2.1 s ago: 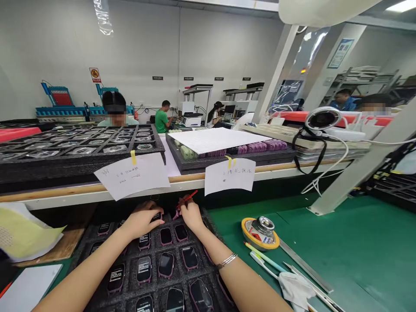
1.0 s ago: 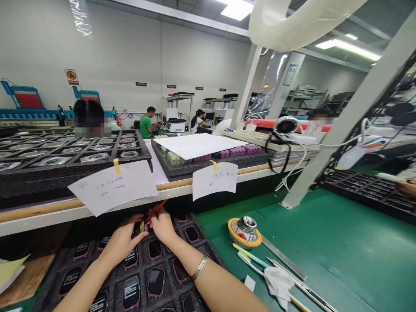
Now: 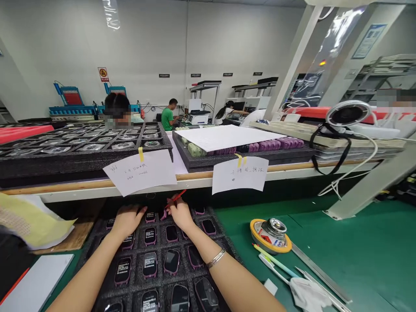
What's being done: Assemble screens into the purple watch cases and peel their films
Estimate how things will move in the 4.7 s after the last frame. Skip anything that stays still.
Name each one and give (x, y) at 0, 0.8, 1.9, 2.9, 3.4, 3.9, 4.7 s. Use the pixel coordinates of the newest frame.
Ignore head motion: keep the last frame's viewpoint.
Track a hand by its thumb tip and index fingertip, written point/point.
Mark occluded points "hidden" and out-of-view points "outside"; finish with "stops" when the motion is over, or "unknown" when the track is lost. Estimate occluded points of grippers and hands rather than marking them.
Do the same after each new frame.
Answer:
orange plastic pry stick: (177, 197) (180, 202) (160, 208) (155, 204) (161, 207) (141, 207) (140, 211)
purple watch case: (151, 217) (150, 224) (145, 226) (143, 222) (146, 228) stops
left hand: (147, 208)/(144, 205) (157, 228)/(155, 224) (147, 233)/(145, 217) (131, 234)/(131, 226) (125, 235)/(127, 226) (125, 236)/(128, 231) (126, 238)/(124, 221)
right hand: (164, 199)/(165, 199) (164, 202)/(165, 202) (148, 210)/(149, 208) (145, 204)/(144, 210) (149, 203)/(144, 210) (127, 209)/(127, 213) (127, 214)/(128, 215)

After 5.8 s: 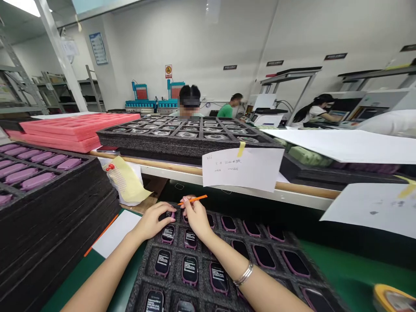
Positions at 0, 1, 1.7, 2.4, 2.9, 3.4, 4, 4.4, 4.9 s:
orange plastic pry stick: (194, 199) (187, 199) (190, 216) (185, 221) (194, 218) (225, 221) (212, 234) (210, 234) (246, 227)
left hand: (173, 218)/(176, 213) (174, 219)/(173, 202) (170, 241)/(170, 234) (167, 242)/(164, 224) (167, 236)/(165, 222) (205, 247)/(200, 240) (189, 245)/(189, 235) (188, 245)/(186, 229) (209, 245)/(210, 239)
right hand: (182, 197)/(180, 200) (174, 198)/(174, 201) (178, 213)/(180, 218) (173, 220)/(176, 226) (183, 216)/(186, 222) (213, 217)/(212, 221) (201, 231)/(200, 232) (199, 231)/(197, 234) (235, 220)/(227, 220)

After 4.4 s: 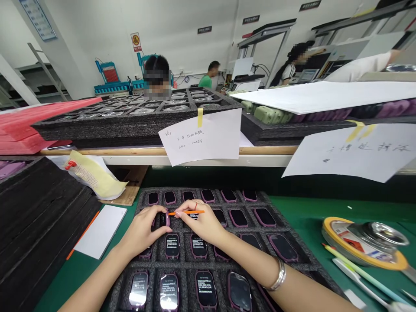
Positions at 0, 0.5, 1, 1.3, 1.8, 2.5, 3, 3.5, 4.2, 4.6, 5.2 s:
orange plastic pry stick: (187, 212) (218, 199) (220, 203) (216, 206) (214, 206) (213, 207) (219, 206) (219, 226) (215, 230) (211, 229) (184, 233)
purple watch case: (172, 246) (172, 246) (172, 246) (172, 246) (172, 246) (172, 246) hidden hidden (171, 247) (164, 253) (161, 251)
left hand: (169, 227)/(166, 213) (187, 223)/(188, 216) (199, 228)/(195, 216) (195, 226)/(194, 218) (194, 225)/(194, 218) (192, 224)/(192, 210) (207, 253)/(206, 246) (197, 263)/(198, 253) (184, 245)/(181, 241) (170, 259)/(171, 248) (165, 262)/(163, 242)
right hand: (177, 212)/(175, 215) (207, 195)/(201, 196) (208, 198)/(204, 203) (205, 202)/(204, 208) (202, 203)/(205, 209) (201, 205)/(206, 211) (207, 201)/(208, 206) (211, 220)/(207, 228) (203, 227)/(206, 237) (198, 226)/(201, 234) (172, 233)/(175, 239)

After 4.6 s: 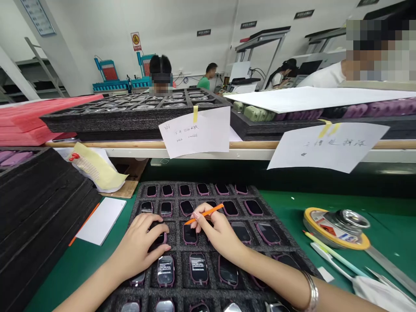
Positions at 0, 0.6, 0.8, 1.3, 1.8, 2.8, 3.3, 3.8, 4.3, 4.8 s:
orange plastic pry stick: (204, 214) (180, 217) (179, 217) (182, 216) (157, 216) (156, 219) (160, 204) (163, 191) (171, 199) (166, 217)
purple watch case: (162, 237) (159, 236) (159, 235) (173, 208) stops
purple watch case: hidden hidden hidden (137, 239) (133, 236) (138, 235) (147, 218) (153, 205) stops
purple watch case: (136, 279) (136, 279) (136, 279) (136, 279) (136, 279) (136, 279) (140, 262) (143, 247) (146, 234) (141, 233)
left hand: (166, 242)/(168, 233) (163, 245)/(161, 227) (163, 245)/(160, 226) (149, 240)/(150, 236) (141, 246)/(142, 237) (139, 243)/(142, 229) unknown
right hand: (193, 210)/(195, 219) (170, 217)/(172, 224) (168, 217)/(171, 224) (171, 213)/(173, 222) (143, 214)/(150, 221) (146, 219)/(148, 224) unknown

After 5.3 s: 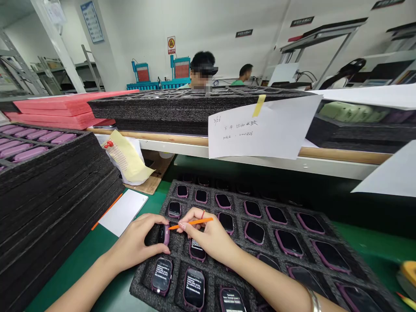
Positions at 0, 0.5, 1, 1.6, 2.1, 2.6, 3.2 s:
orange plastic pry stick: (191, 224) (200, 222) (244, 231) (228, 245) (229, 248) (235, 248) (279, 222)
purple watch case: (164, 235) (165, 236) hidden hidden hidden hidden (175, 237)
purple watch case: (198, 250) (198, 250) (197, 249) (189, 243) (190, 244) (190, 242) hidden
purple watch case: (230, 255) (230, 255) (230, 255) hidden hidden hidden (217, 254)
left hand: (168, 248)/(168, 225) (168, 243)/(170, 223) (214, 265)/(209, 256) (193, 255)/(198, 249) (192, 254)/(196, 234) (194, 251)/(201, 237) (241, 274)/(238, 261)
right hand: (179, 222)/(181, 227) (188, 219)/(192, 224) (229, 225)/(228, 229) (219, 245)/(213, 242) (218, 247)/(213, 248) (225, 246)/(221, 249) (279, 210)/(260, 218)

